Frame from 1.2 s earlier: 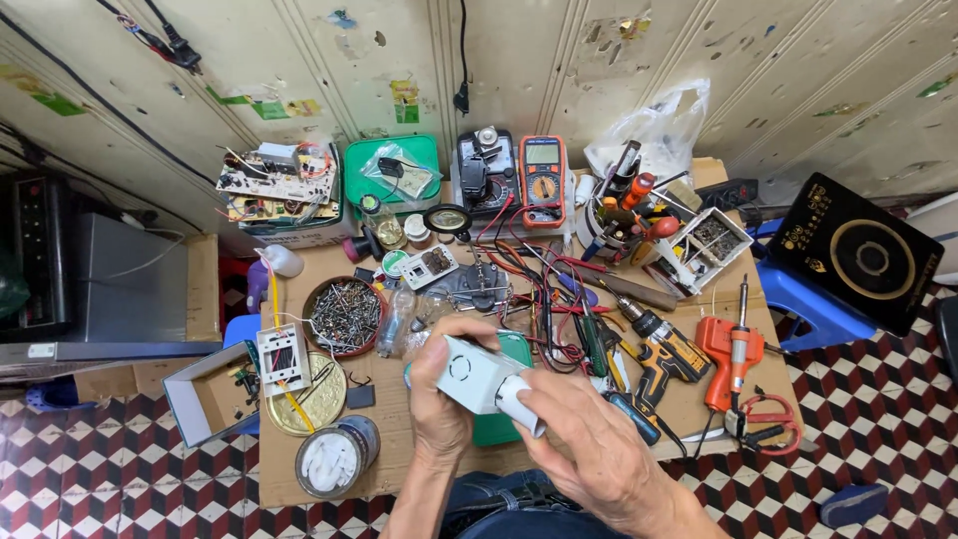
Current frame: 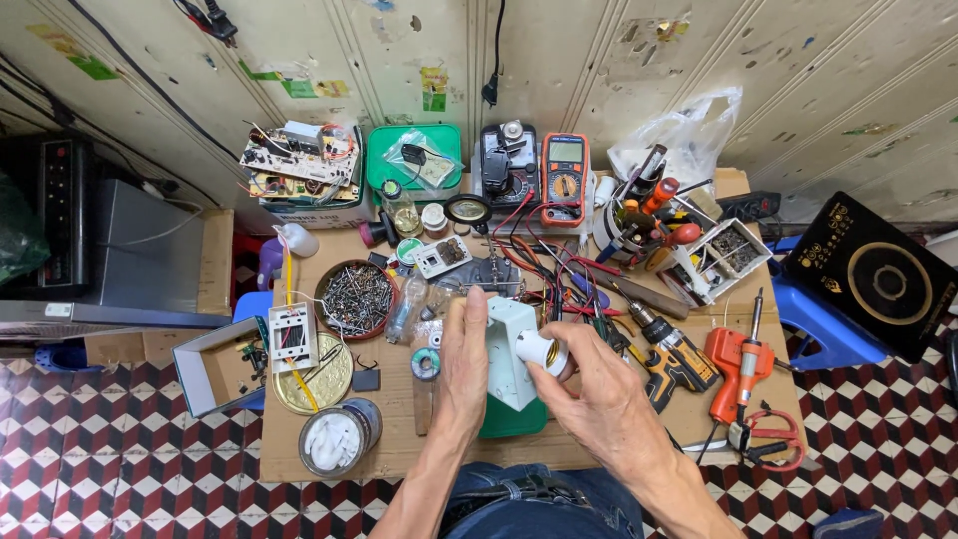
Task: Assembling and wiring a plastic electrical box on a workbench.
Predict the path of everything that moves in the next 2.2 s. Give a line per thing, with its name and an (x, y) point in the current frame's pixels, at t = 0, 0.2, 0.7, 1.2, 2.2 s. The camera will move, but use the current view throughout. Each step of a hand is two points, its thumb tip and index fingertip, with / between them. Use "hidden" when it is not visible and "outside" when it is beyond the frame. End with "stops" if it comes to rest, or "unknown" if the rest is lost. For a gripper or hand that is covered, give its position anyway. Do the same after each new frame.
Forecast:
pale plastic electrical box: (510, 352) (514, 346) (532, 362) (529, 355) (548, 337)
white lamp socket: (542, 352) (551, 334) (551, 305) (530, 303) (511, 323)
left hand: (467, 295)/(495, 311) (485, 312)/(496, 288) (509, 309)/(539, 316) (507, 297)/(529, 306) (505, 323)/(495, 278)
right hand: (531, 370)/(548, 328) (542, 351)/(557, 314) (531, 318)/(542, 285) (515, 313)/(529, 282) (550, 321)/(533, 309)

